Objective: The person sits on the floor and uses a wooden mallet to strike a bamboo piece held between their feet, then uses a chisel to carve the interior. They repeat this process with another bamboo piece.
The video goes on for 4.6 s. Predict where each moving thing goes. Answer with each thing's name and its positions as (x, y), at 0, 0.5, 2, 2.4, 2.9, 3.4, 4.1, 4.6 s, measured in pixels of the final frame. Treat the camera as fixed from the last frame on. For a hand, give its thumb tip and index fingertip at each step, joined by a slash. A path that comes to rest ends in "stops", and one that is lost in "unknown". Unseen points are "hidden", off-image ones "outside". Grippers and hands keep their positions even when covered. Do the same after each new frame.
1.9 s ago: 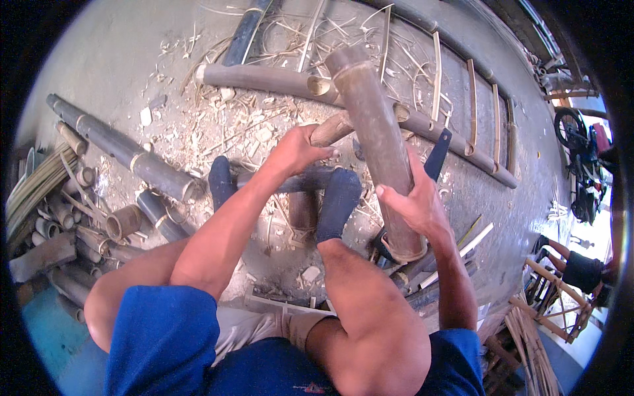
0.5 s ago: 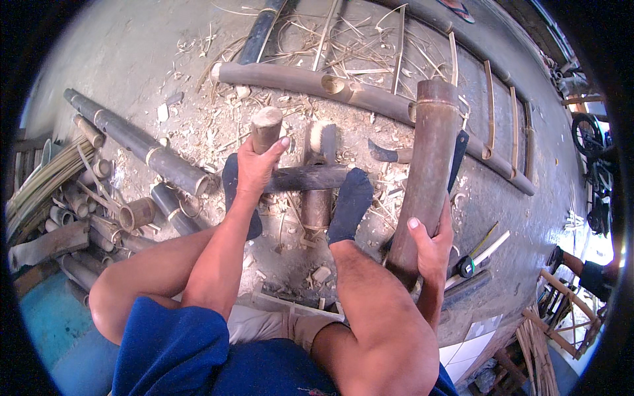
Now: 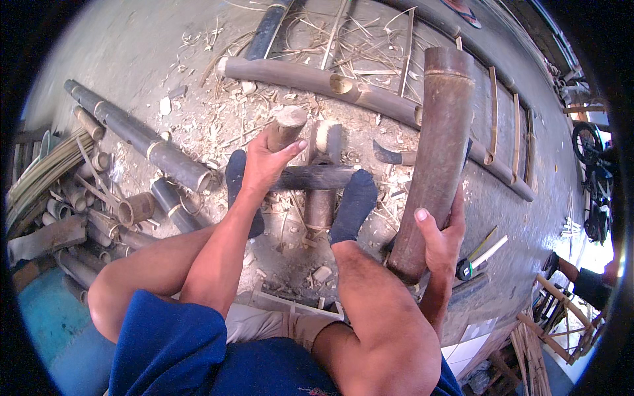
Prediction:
thick brown bamboo tube (mallet): (436, 163) (467, 130) (386, 182) stops
curved knife with wooden handle: (277, 141) (315, 142) (224, 116) (360, 197) (484, 258) (540, 350) (402, 276) (327, 269)
short dark split bamboo piece: (305, 177) (305, 177) (300, 181) (300, 183) (303, 176) (255, 135) (295, 222) (304, 223)
left hand: (305, 142)/(293, 136) (335, 157)/(323, 142) (246, 109)/(237, 108) (358, 211)/(369, 188) (291, 166)/(297, 176) (232, 113)/(244, 111) (279, 190)/(307, 203) (290, 204)/(300, 199)
right hand: (420, 209)/(453, 174) (425, 169)/(464, 131) (319, 185)/(326, 191) (362, 225)/(389, 185) (481, 283)/(462, 272) (517, 376)/(525, 344) (391, 316)/(402, 282) (333, 282)/(326, 269)

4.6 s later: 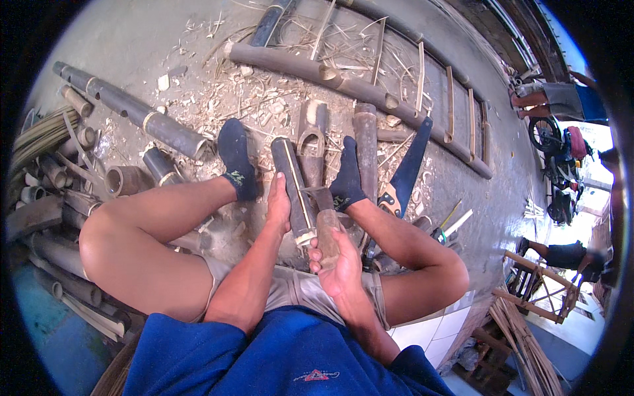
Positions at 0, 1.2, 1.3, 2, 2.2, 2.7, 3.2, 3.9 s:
curved knife with wooden handle: (326, 218) (304, 218) (304, 218) (296, 185) (292, 161) (318, 205) (315, 195) (305, 163)
left hand: (279, 175)/(285, 175) (272, 174)/(284, 180) (271, 174)/(284, 181) (273, 174)/(279, 175) (273, 172)/(281, 175) (283, 173)/(289, 175) (293, 174)/(287, 172) (288, 171)/(292, 176)
right hand: (334, 228)/(324, 221) (312, 237)/(311, 207) (313, 244)/(310, 215) (302, 206)/(298, 180) (293, 179)/(294, 155) (315, 221)/(315, 202) (306, 209)/(307, 195) (299, 174)/(297, 163)

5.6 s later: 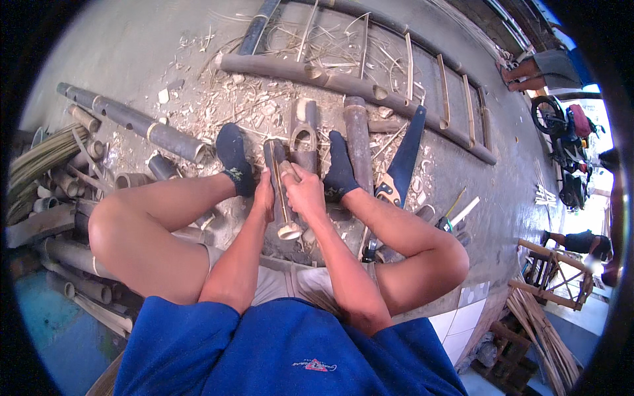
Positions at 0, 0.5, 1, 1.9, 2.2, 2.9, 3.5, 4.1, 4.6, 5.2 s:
curved knife with wooden handle: (285, 168) (294, 155) (308, 177) (287, 190) (285, 179) (315, 199) (300, 177) (312, 193) (306, 194) (287, 150)
short dark split bamboo piece: (281, 189) (277, 182) (249, 152) (279, 188) (281, 188) (284, 186) (282, 186) (287, 184) (287, 184) (283, 186)
left hand: (266, 169)/(281, 179) (262, 164)/(276, 172) (227, 137)/(252, 136) (265, 167)/(281, 177) (266, 170)/(279, 176) (268, 170)/(285, 177) (269, 172)/(283, 180) (276, 167)/(280, 171) (280, 166)/(278, 168) (272, 167)/(280, 173)
right hand: (286, 174)/(290, 165) (297, 166)/(296, 157) (312, 196)/(313, 177) (292, 207)/(292, 183) (289, 195)/(289, 173) (324, 206)/(311, 208) (310, 181)/(299, 185) (310, 207)/(307, 193) (302, 209)/(304, 193) (283, 155)/(281, 155)

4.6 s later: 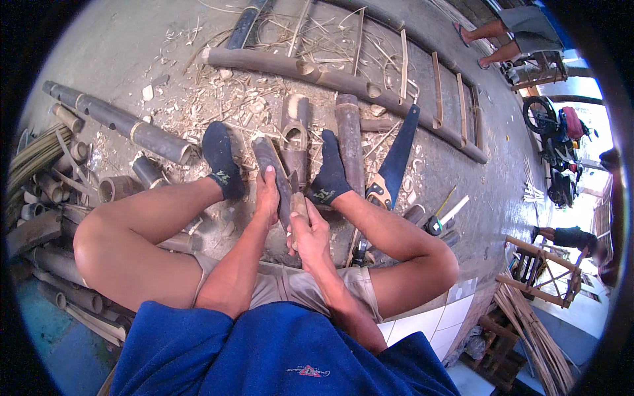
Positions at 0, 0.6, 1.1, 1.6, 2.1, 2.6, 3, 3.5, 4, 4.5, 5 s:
curved knife with wooden handle: (297, 198) (276, 151) (295, 204) (283, 202) (269, 165) (300, 161) (294, 192) (254, 158) (272, 199) (274, 139) (271, 154)
short dark split bamboo piece: (276, 184) (272, 187) (268, 189) (265, 188) (268, 190) (256, 167) (239, 132) (241, 123) (237, 125) stops
left hand: (269, 166)/(266, 167) (261, 167)/(268, 172) (252, 168)/(268, 177) (249, 168)/(267, 177) (249, 168)/(267, 175) (250, 154)/(245, 155) (214, 95)/(222, 92) (226, 86)/(237, 91) (213, 80)/(226, 85) (218, 80)/(232, 87) (212, 80)/(226, 84)
right hand: (293, 214)/(294, 196) (272, 156)/(270, 156) (300, 222)/(298, 203) (285, 217)/(287, 200) (269, 171)/(271, 165) (298, 184)/(300, 171) (294, 219)/(305, 183) (266, 185)/(260, 149) (283, 217)/(275, 193) (278, 145)/(269, 149) (277, 154)/(268, 158)

